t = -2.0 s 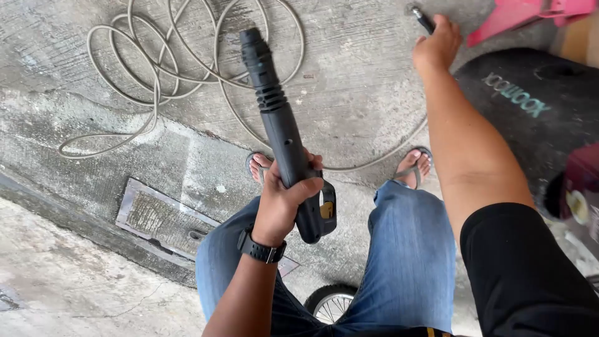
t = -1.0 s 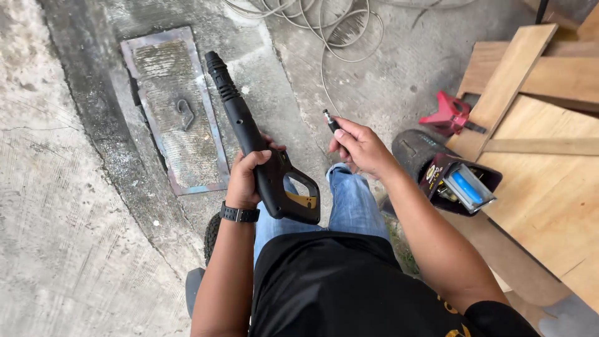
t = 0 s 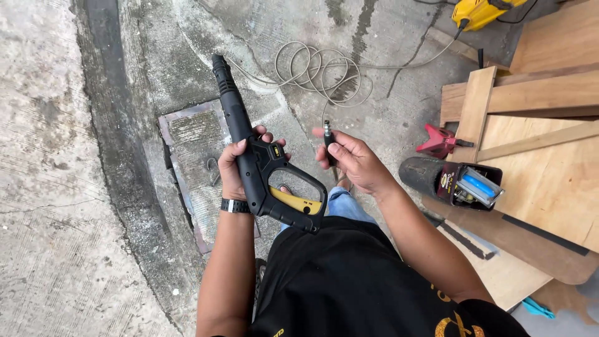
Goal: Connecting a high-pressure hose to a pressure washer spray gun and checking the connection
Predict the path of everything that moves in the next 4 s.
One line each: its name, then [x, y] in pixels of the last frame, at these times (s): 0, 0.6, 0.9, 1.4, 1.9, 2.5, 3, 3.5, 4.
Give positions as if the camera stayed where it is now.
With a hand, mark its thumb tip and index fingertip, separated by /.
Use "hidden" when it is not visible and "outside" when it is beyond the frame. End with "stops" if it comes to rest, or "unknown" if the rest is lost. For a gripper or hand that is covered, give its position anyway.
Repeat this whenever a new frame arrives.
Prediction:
black and yellow spray gun: [248, 154] [230, 163] [230, 158] [232, 160] [242, 157] [247, 144] [250, 136] [248, 132] [255, 125]
grey high-pressure hose with black connector: [323, 75] [316, 87] [316, 91] [315, 93] [315, 95] [321, 92] [322, 92] [325, 93] [319, 100]
left hand: [245, 143]/[264, 128] [226, 154]/[243, 136] [226, 147]/[245, 131] [228, 149]/[247, 135] [234, 142]/[255, 130] [235, 124]/[258, 109] [238, 116]/[260, 102] [230, 114]/[249, 98] [235, 122]/[270, 106]
right hand: [330, 145]/[317, 130] [319, 137]/[308, 125] [307, 156]/[299, 140] [305, 160]/[297, 144] [308, 161]/[300, 145] [317, 161]/[309, 146] [316, 160]/[311, 142] [300, 178]/[302, 149] [290, 162]/[284, 164]

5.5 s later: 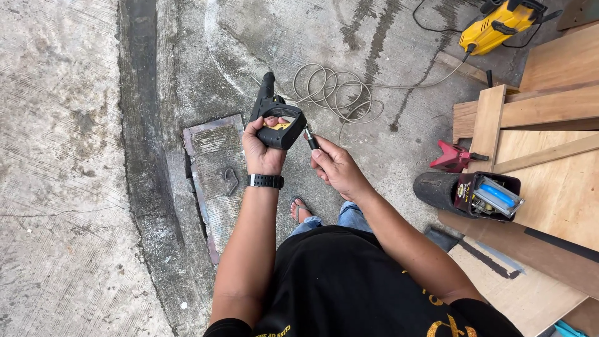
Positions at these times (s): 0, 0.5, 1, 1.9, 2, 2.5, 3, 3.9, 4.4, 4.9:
black and yellow spray gun: [271, 110] [278, 107] [274, 94] [280, 110] [277, 113] [265, 118] [271, 125] [272, 144] [270, 148] [268, 149]
left hand: [266, 118]/[262, 119] [272, 114]/[268, 117] [264, 140]/[272, 123] [263, 140]/[274, 126] [273, 123]/[279, 115] [260, 99]/[269, 113] [282, 107]/[277, 127] [289, 140]/[285, 137] [286, 144]/[285, 140] [288, 147]/[283, 143]
right hand: [315, 151]/[308, 135] [316, 148]/[309, 131] [328, 137]/[320, 121] [297, 150]/[297, 137] [292, 156]/[293, 137] [309, 143]/[302, 125] [314, 158]/[303, 144] [319, 166]/[310, 157] [309, 171]/[300, 160] [307, 173]/[298, 162]

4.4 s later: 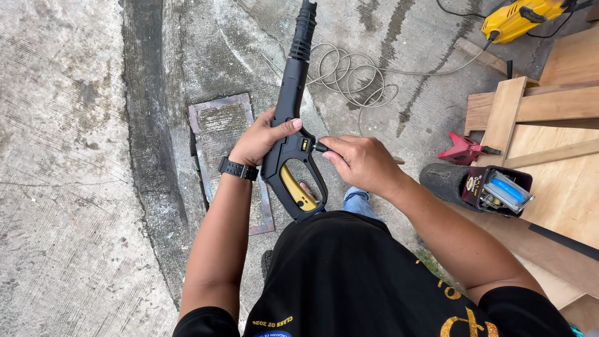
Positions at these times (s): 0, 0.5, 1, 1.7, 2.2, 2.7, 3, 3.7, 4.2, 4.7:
black and yellow spray gun: [286, 126] [285, 128] [292, 137] [290, 131] [295, 132] [293, 130] [294, 131] [289, 136] [291, 131] [280, 93]
left hand: [304, 123]/[302, 119] [306, 126]/[301, 122] [312, 140]/[302, 135] [310, 131]/[301, 127] [316, 132]/[306, 128] [313, 132]/[304, 126] [313, 133]/[303, 127] [315, 140]/[302, 136] [320, 144]/[310, 129] [285, 120]/[272, 77]
right hand: [327, 153]/[317, 141] [324, 155]/[315, 143] [333, 166]/[328, 157] [343, 158]/[333, 156] [347, 158]/[335, 159] [347, 158]/[334, 154] [347, 161]/[338, 153] [338, 161]/[331, 157] [335, 154]/[325, 157] [308, 133]/[304, 120]

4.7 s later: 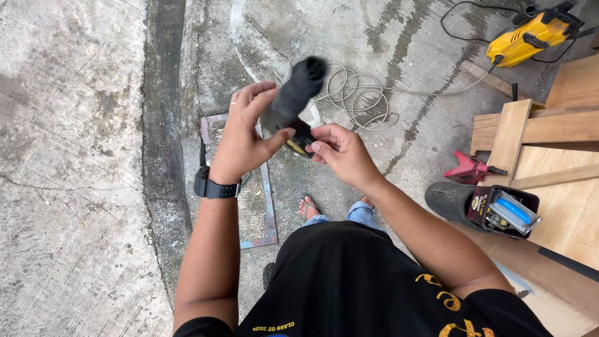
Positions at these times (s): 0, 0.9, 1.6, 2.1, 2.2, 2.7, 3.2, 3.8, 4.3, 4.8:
black and yellow spray gun: [288, 108] [278, 100] [284, 97] [316, 92] [307, 97] [291, 114] [287, 121] [290, 126] [290, 136] [289, 136]
grey high-pressure hose with black connector: [358, 98] [341, 109] [341, 109] [358, 108] [354, 108] [348, 105] [348, 112] [353, 116] [351, 117] [353, 122]
left hand: [291, 132]/[281, 93] [236, 102]/[247, 95] [246, 97]/[250, 94] [304, 175]/[305, 167] [305, 153]/[276, 91] [317, 147]/[304, 115] [318, 152]/[303, 127] [318, 159]/[304, 137] [318, 166]/[306, 138] [310, 166]/[295, 127]
right hand: [313, 146]/[310, 134] [300, 140]/[301, 134] [308, 138]/[302, 137] [338, 131]/[332, 147] [336, 132]/[332, 150] [333, 149]/[325, 138] [330, 154]/[321, 147] [337, 160]/[327, 153] [332, 164]/[321, 158] [324, 167]/[318, 166]

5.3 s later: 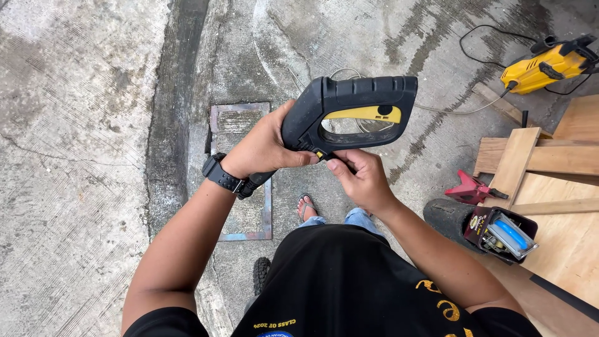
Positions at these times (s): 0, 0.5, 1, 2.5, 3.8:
black and yellow spray gun: [303, 125] [296, 126] [267, 146] [186, 149] [192, 166]
grey high-pressure hose with black connector: [369, 124] [358, 106] [347, 107] [279, 134] [280, 133]
left hand: [317, 159]/[311, 118] [306, 161]/[306, 120] [276, 174]/[272, 142] [196, 195]/[209, 187] [196, 184]/[206, 171]
right hand: [332, 160]/[327, 157] [322, 157]/[319, 167] [304, 161]/[302, 164] [233, 156]/[227, 159] [237, 180]/[232, 171]

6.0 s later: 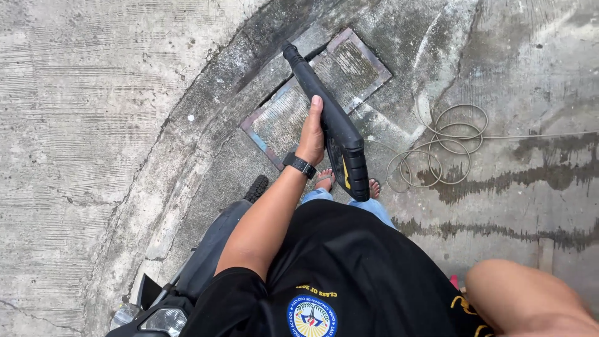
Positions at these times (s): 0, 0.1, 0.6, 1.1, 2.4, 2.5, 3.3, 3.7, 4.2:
black and yellow spray gun: [328, 112] [337, 113] [360, 113] [384, 113] [362, 121] [361, 120] [365, 124] [367, 119] [376, 119]
grey high-pressure hose with black connector: [444, 148] [455, 150] [531, 132] [555, 133] [542, 136] [540, 135] [546, 138] [545, 132] [549, 129]
left hand: [321, 98]/[338, 112] [324, 97]/[339, 112] [354, 96]/[367, 115] [381, 103]/[391, 123] [350, 104]/[367, 122] [349, 105]/[367, 122] [348, 101]/[363, 111] [366, 117]/[371, 114] [375, 121]/[377, 118]
right hand: outside/[264, 336] [306, 334]/[279, 318] [377, 166]/[394, 139] [387, 165]/[393, 158] [372, 170]/[383, 151] [372, 170]/[382, 151] [381, 173]/[392, 147] [390, 167]/[398, 146] [396, 169]/[404, 153]

